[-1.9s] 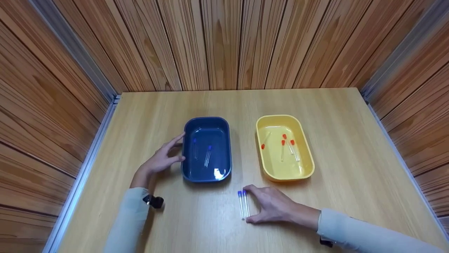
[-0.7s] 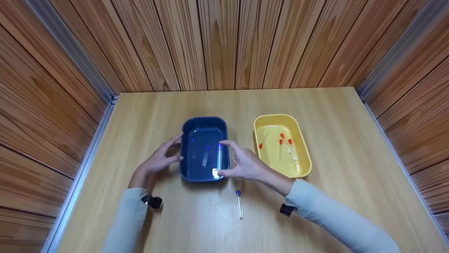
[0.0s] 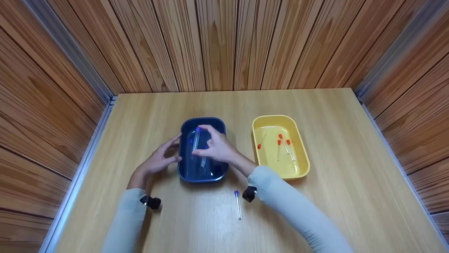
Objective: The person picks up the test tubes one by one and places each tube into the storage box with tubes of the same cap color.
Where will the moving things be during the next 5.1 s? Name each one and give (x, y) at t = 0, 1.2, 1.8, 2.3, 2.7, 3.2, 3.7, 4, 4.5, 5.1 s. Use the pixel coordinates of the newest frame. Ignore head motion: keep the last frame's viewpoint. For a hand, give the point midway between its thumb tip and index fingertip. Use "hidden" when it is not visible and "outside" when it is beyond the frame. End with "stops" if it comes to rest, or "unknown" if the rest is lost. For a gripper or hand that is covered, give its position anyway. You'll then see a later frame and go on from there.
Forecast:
clear test tube with blue cap: (196, 139) (191, 143) (191, 146) (195, 148) stops
right hand: (199, 139) (193, 142) (193, 145) (195, 144) (195, 140) (200, 143) (202, 161) (207, 172) (223, 188) (237, 200)

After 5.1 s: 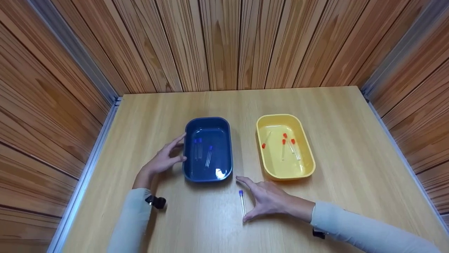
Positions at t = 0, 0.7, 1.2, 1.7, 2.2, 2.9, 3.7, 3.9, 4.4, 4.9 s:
clear test tube with blue cap: (243, 204) (243, 204) (243, 203) (241, 193) (238, 172) (220, 143) (200, 132) (198, 132) (197, 135) (196, 140)
right hand: (242, 199) (246, 206) (245, 205) (244, 193) (240, 173) (223, 143) (203, 132) (202, 132) (201, 135) (200, 139)

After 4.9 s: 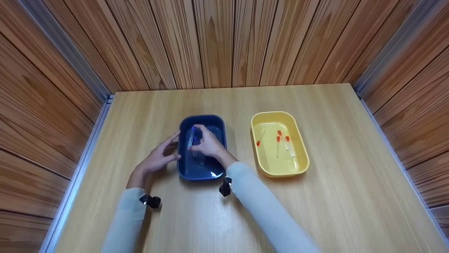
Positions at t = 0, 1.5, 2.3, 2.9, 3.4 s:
right hand: (194, 137) (194, 136) (199, 143) (215, 145) (240, 134)

